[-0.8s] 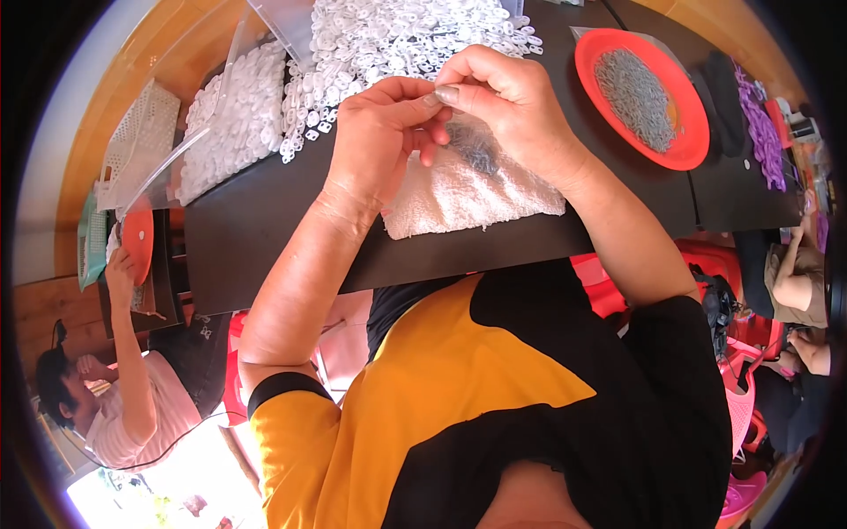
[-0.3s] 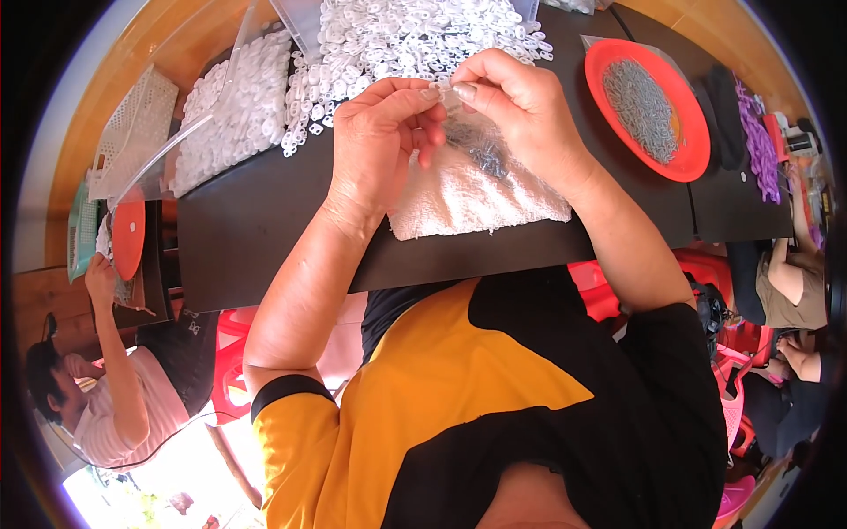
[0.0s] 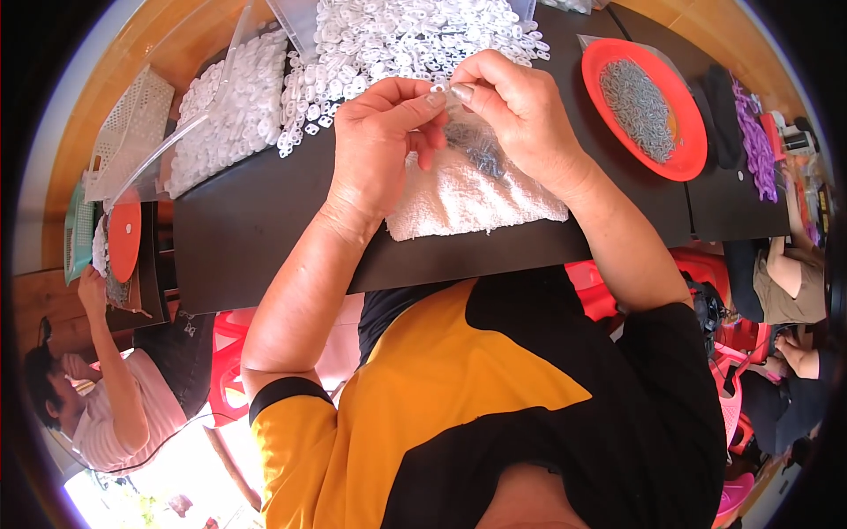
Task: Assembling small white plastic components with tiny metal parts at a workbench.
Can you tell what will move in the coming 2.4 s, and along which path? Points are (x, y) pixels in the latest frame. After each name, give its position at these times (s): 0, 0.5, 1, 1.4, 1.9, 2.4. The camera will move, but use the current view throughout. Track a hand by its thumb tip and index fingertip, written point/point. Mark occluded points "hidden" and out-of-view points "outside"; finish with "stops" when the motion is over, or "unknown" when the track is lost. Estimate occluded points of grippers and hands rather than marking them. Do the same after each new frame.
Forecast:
small white plastic component: (441, 89) (430, 98) (432, 97) (433, 103) (433, 110) (439, 107)
left hand: (434, 94)/(436, 98) (432, 104)/(435, 106) (429, 101)/(431, 100) (433, 107)/(431, 104) (437, 112)/(432, 113) (444, 110)/(439, 110)
right hand: (465, 90)/(465, 85) (461, 97)/(448, 89) (464, 105)/(450, 97) (461, 111)/(452, 102) stops

